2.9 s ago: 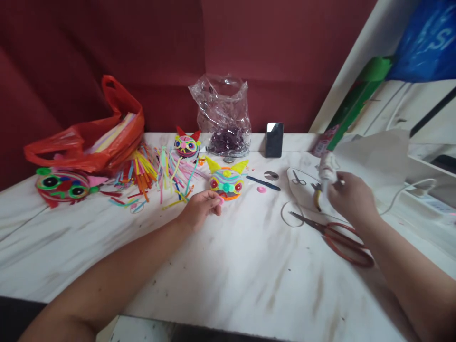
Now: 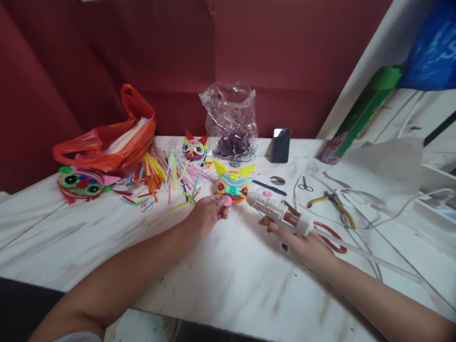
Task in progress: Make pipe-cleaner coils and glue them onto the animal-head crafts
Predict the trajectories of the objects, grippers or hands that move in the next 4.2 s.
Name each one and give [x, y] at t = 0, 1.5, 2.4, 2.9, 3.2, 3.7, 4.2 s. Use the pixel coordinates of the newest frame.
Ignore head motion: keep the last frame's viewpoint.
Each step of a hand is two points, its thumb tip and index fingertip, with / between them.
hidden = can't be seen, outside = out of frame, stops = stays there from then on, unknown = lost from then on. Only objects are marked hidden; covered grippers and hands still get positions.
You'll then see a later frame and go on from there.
white hot glue gun: [279, 212] hidden [279, 223] [278, 223] stops
pink pipe-cleaner coil: [227, 200] [249, 222] [256, 234] [222, 196] [229, 201] stops
left hand: [228, 200]/[227, 202] [249, 223]/[247, 224] [257, 233]/[253, 238] [224, 196]/[222, 197] [229, 202]/[229, 202] stops

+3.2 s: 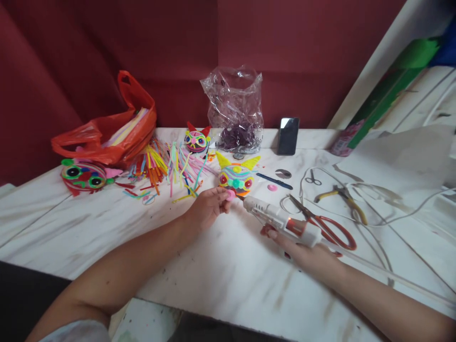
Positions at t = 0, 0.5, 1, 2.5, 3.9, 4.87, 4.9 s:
right hand: [269, 228]/[263, 230] [269, 229]/[264, 230] [269, 231]/[266, 235] [270, 233]/[268, 240] stops

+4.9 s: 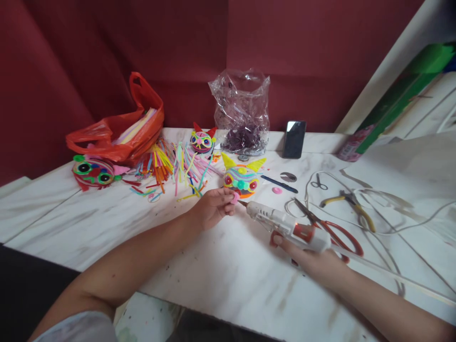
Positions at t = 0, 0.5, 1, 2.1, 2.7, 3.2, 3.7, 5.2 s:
white hot glue gun: [286, 224] [313, 187] hidden [318, 196] stops
pink pipe-cleaner coil: [235, 198] [216, 174] [211, 166] [226, 173] [225, 174] [226, 172] [225, 175] [224, 177]
left hand: [235, 198]/[235, 197] [218, 176]/[215, 176] [215, 168]/[211, 166] [227, 172]/[225, 173] [227, 174]/[228, 174] [228, 177]/[227, 166] [227, 175]/[226, 178] [226, 179]/[224, 183]
right hand: [275, 234]/[274, 243] [306, 198]/[312, 205] unknown

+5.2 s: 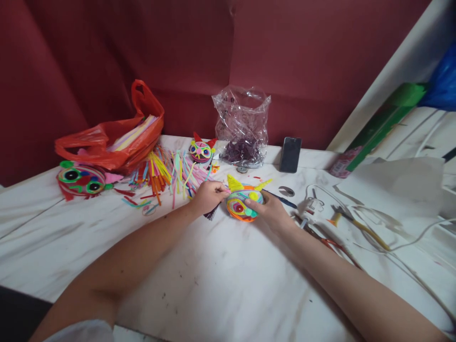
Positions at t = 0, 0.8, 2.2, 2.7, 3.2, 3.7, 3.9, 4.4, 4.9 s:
pink pipe-cleaner coil: [227, 191] [227, 190] hidden hidden hidden [217, 180] [221, 183] [230, 173] hidden
pink pipe-cleaner coil: hidden hidden [279, 202] [274, 190] [270, 190] [275, 186] [273, 189] [262, 195] [247, 204]
animal-head craft with yellow ears: [244, 204] [244, 203] [238, 193] [239, 193] [238, 191] [238, 192] [241, 196] [250, 182] [250, 182]
left hand: [229, 193]/[227, 197] [230, 193]/[228, 191] [231, 198]/[231, 182] [230, 199]/[232, 184] [224, 190]/[230, 182] [228, 193]/[230, 184] [235, 199]/[230, 183] [239, 200]/[238, 186] [247, 205]/[243, 206]
right hand: [244, 200]/[247, 195] [244, 197]/[246, 195] [283, 196]/[283, 198] [269, 190]/[272, 194] [269, 189]/[269, 190] [271, 188]/[272, 188] [270, 190]/[270, 191] [259, 199]/[260, 193] [270, 197]/[266, 194]

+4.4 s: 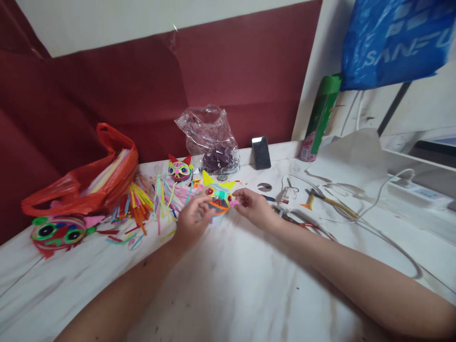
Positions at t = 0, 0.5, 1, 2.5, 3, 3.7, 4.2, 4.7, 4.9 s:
white hot glue gun: [294, 200] [294, 200] [292, 199] [267, 223] stops
pink pipe-cleaner coil: [234, 201] [220, 215] [224, 220] [222, 219] [222, 219] [221, 218] [222, 219] stops
left hand: [214, 212]/[211, 199] [220, 216]/[219, 217] [225, 220]/[222, 220] stops
right hand: [233, 206]/[233, 199] [239, 202]/[236, 200] [293, 202]/[299, 202] [272, 238]/[265, 245] [271, 237]/[266, 245] [271, 240]/[268, 250] stops

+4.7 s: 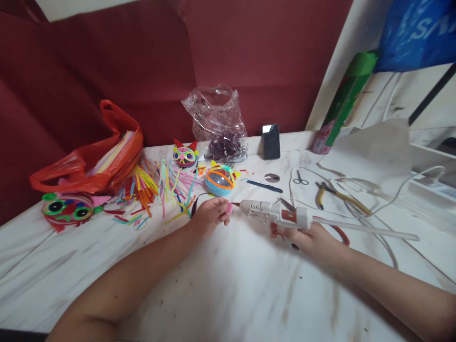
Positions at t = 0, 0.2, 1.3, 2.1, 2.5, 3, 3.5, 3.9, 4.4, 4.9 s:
white hot glue gun: [274, 213] [273, 215] [283, 199] [295, 200] stops
pink pipe-cleaner coil: [229, 207] [228, 208] [226, 203] [237, 223] [244, 204] [244, 190] [221, 181] stops
animal-head craft with yellow ears: [220, 181] [220, 181] [220, 181] [220, 181] [223, 180] [212, 193] [206, 193] stops
left hand: [229, 205]/[228, 208] [229, 204]/[228, 207] [227, 204]/[224, 202] [236, 223]/[235, 225] [232, 183]/[237, 167] [216, 206]/[219, 182] [212, 201]/[207, 181] [212, 201]/[209, 182] stops
right hand: [279, 229]/[274, 237] [278, 230]/[274, 239] [285, 213]/[285, 214] [237, 218]/[236, 230] [246, 205]/[247, 205] [240, 188]/[246, 194] [217, 180]/[224, 183] stops

